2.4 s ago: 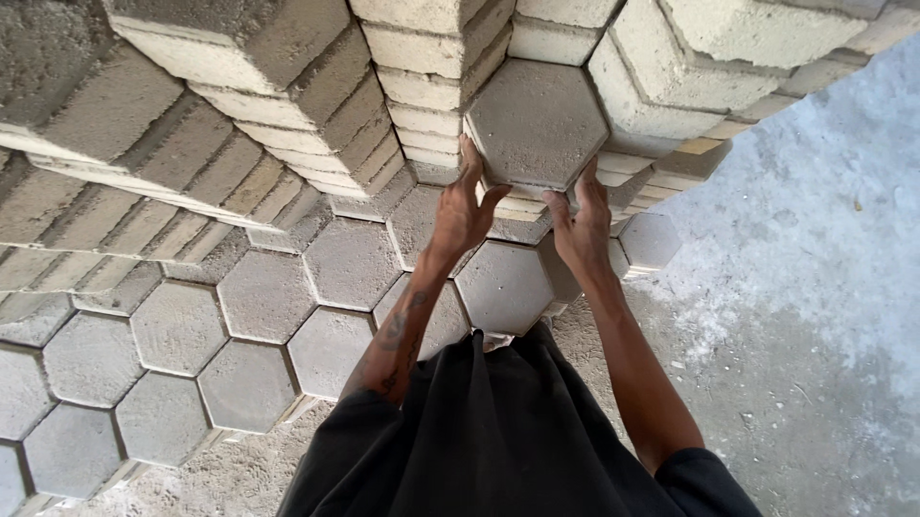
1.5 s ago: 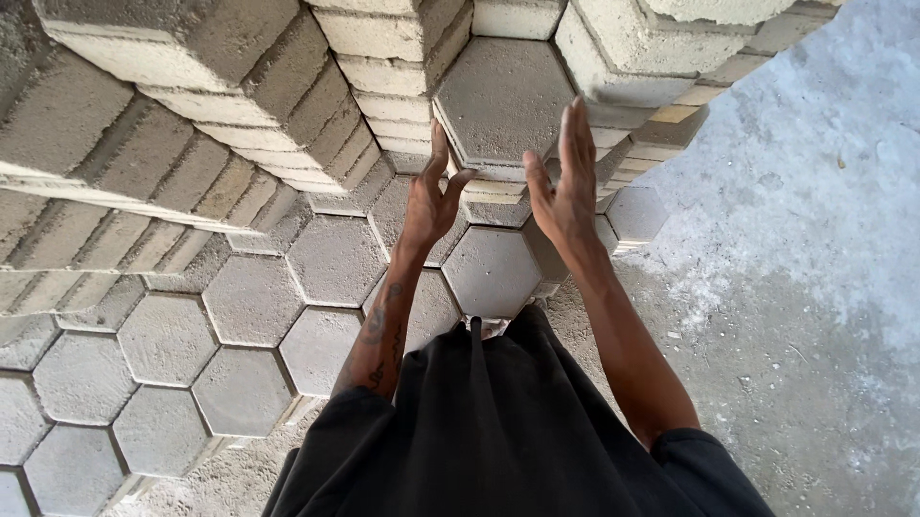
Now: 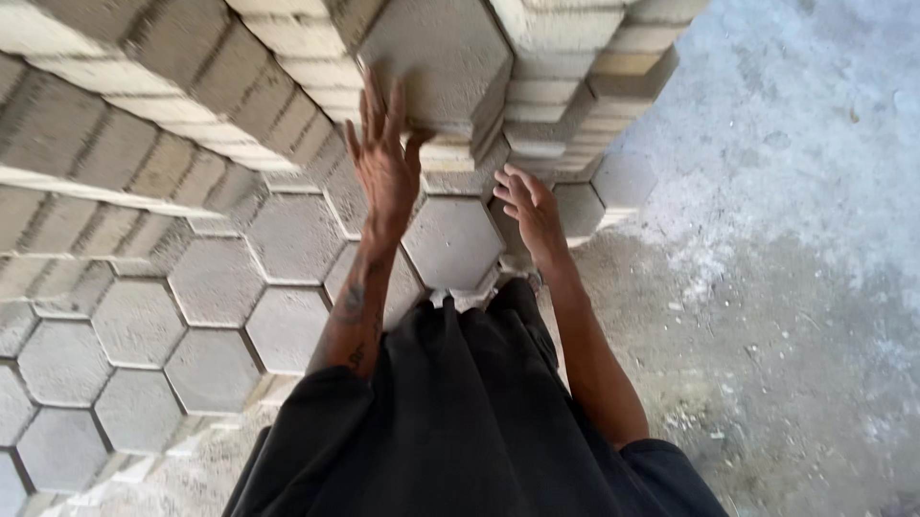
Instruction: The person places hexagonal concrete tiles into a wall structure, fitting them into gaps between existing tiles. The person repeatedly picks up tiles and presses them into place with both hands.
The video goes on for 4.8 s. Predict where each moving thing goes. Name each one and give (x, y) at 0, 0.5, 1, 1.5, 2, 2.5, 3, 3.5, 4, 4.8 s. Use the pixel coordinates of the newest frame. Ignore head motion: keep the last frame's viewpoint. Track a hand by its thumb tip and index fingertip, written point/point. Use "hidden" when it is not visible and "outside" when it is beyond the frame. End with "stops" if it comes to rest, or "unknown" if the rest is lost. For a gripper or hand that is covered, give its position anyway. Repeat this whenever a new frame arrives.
gray hexagonal concrete tile: (521, 216) (521, 216) (521, 216) (521, 216) (518, 209) (521, 217) (533, 229) (541, 234) (539, 233) (594, 264)
left hand: (426, 125)/(395, 79) (480, 178)/(443, 150) (603, 267)/(590, 249) (551, 274)/(541, 272) (522, 237)/(515, 240) (521, 244)/(514, 252) (512, 255)/(501, 260) (526, 244)/(508, 256) (516, 246)/(507, 249) (578, 277)/(572, 296)
right hand: (514, 178)/(504, 165) (558, 231)/(551, 225) (628, 232)/(620, 231) (554, 213)/(554, 204) (535, 193)/(533, 175) (546, 202)/(541, 186) (561, 218)/(566, 211) (561, 212)/(561, 210) (568, 216)/(568, 214) (619, 243)/(628, 236)

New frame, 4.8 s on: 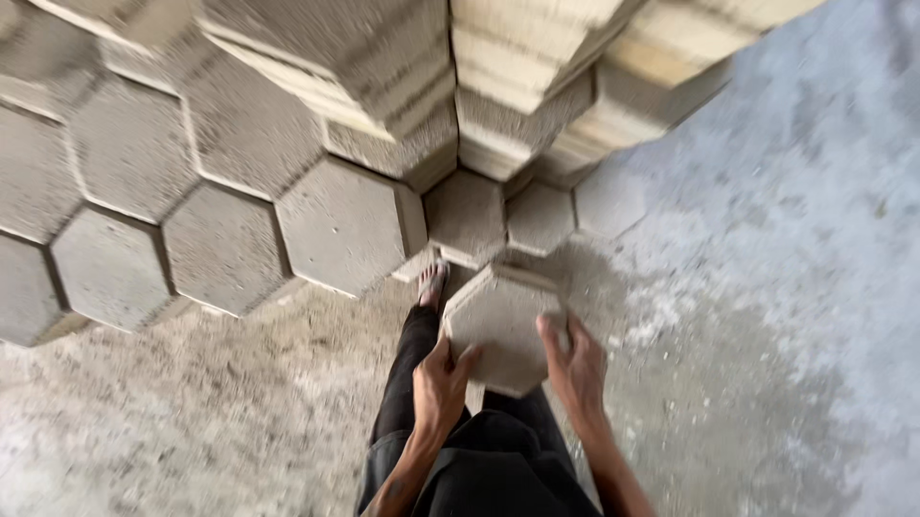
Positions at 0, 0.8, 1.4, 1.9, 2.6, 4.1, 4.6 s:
gray hexagonal concrete tile: (503, 330) outside outside outside outside outside outside
left hand: (475, 342)/(463, 359) outside/(24, 258) outside/(28, 44) (148, 161)/outside (135, 36)/outside outside outside
right hand: (539, 321)/(561, 307) (157, 219)/(298, 139) outside outside (147, 31)/outside (143, 10)/outside (133, 87)/(328, 30)

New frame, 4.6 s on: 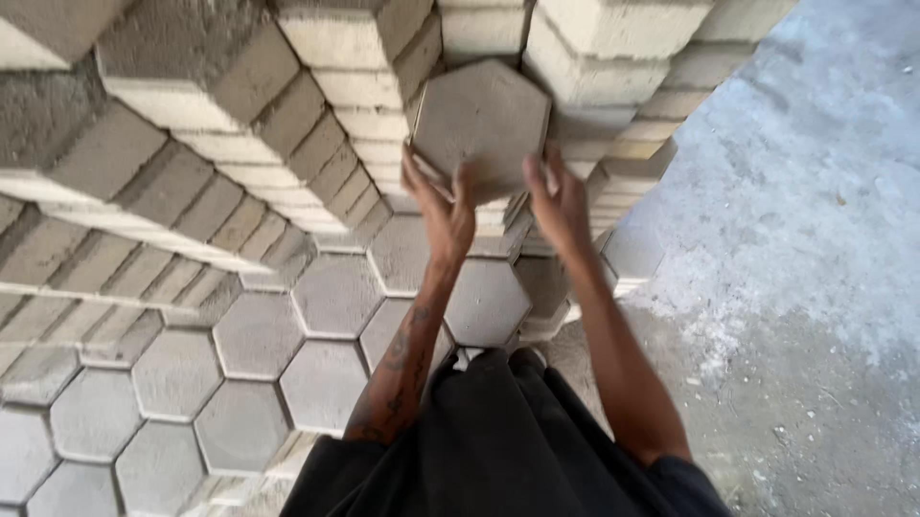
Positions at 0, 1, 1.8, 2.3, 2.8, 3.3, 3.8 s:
gray hexagonal concrete tile: (480, 126) (475, 126) (479, 117) (481, 107) stops
left hand: (462, 161)/(404, 139) (446, 155)/(399, 125) (466, 191)/(418, 151) (459, 179)/(418, 143) (465, 177)/(421, 138) (454, 184)/(418, 152) (500, 268)/(479, 235)
right hand: (494, 187)/(534, 157) (487, 196)/(526, 152) (484, 184)/(535, 144) (485, 169)/(513, 160) (487, 174)/(537, 138) (486, 177)/(536, 137) (510, 253)/(523, 227)

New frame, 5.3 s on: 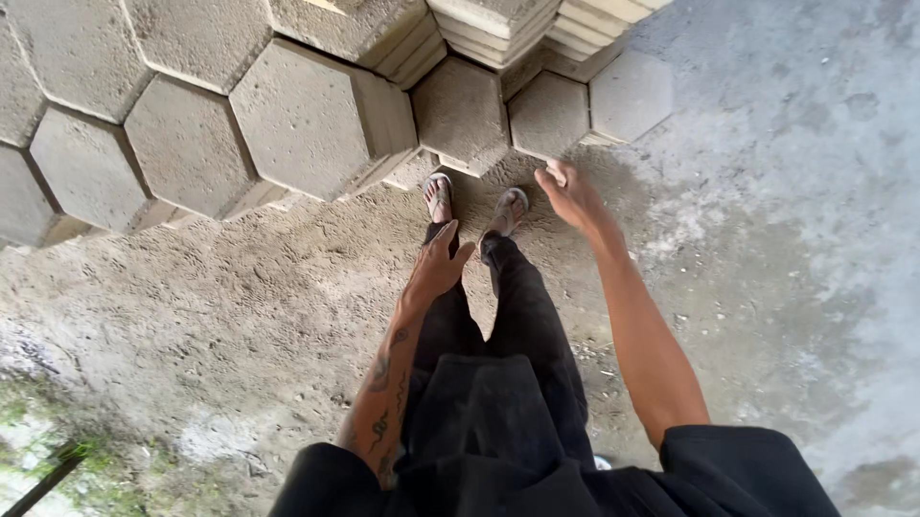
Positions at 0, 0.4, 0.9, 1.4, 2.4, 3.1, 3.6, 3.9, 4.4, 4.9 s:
gray hexagonal concrete tile: (460, 112) (460, 112) (461, 116) (473, 138) (490, 226) (320, 317) hidden outside hidden hidden
left hand: (474, 241)/(456, 221) (449, 157)/(447, 156) (441, 156)/(439, 158) (439, 149)/(439, 152) (462, 233)/(439, 213) (174, 391)/(181, 254) unknown
right hand: (530, 175)/(549, 164) (473, 103)/(498, 98) (465, 113)/(503, 120) (494, 136)/(518, 139) (531, 218)/(531, 242) (362, 376)/(405, 325) unknown

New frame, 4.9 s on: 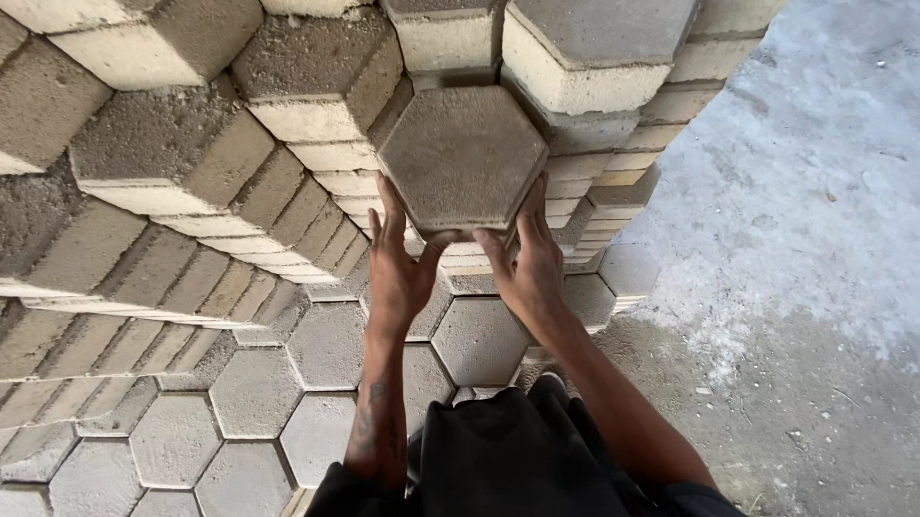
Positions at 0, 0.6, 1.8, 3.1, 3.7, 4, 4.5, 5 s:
gray hexagonal concrete tile: (463, 157) (458, 138) (459, 138) (461, 138) (453, 169) (462, 177) (462, 180) (458, 192)
left hand: (465, 235)/(386, 177) (448, 214)/(382, 158) (405, 168)/(368, 137) (406, 172)/(374, 138) (407, 208)/(368, 172) (424, 253)/(392, 211) (404, 207)/(378, 173) (432, 263)/(389, 230)
right hand: (482, 234)/(513, 188) (478, 209)/(514, 172) (483, 208)/(534, 153) (492, 240)/(514, 190) (461, 274)/(518, 209) (514, 232)/(527, 182) (480, 277)/(529, 221) (502, 234)/(543, 191)

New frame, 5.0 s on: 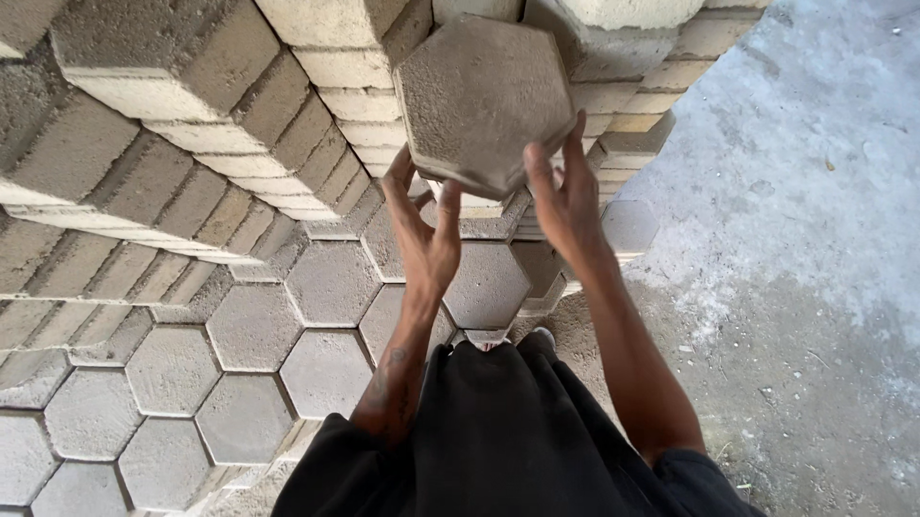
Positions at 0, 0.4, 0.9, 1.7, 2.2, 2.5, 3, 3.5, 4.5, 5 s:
gray hexagonal concrete tile: (484, 103) (483, 102) (483, 99) (483, 83) (483, 84) (485, 83) (486, 61) (478, 45) (483, 43) (485, 43)
left hand: (454, 178)/(407, 144) (443, 175)/(386, 116) (465, 180)/(393, 103) (474, 175)/(393, 113) (473, 178)/(396, 113) (474, 175)/(399, 111) (472, 153)/(397, 89) (469, 139)/(393, 76) (441, 116)/(411, 63) (431, 101)/(451, 72)
right hand: (530, 151)/(571, 112) (479, 212)/(550, 148) (479, 210)/(555, 144) (501, 185)/(557, 127) (509, 173)/(566, 112) (513, 173)/(563, 112) (516, 151)/(554, 100) (508, 132)/(551, 75) (512, 147)/(553, 93) (533, 135)/(561, 84)

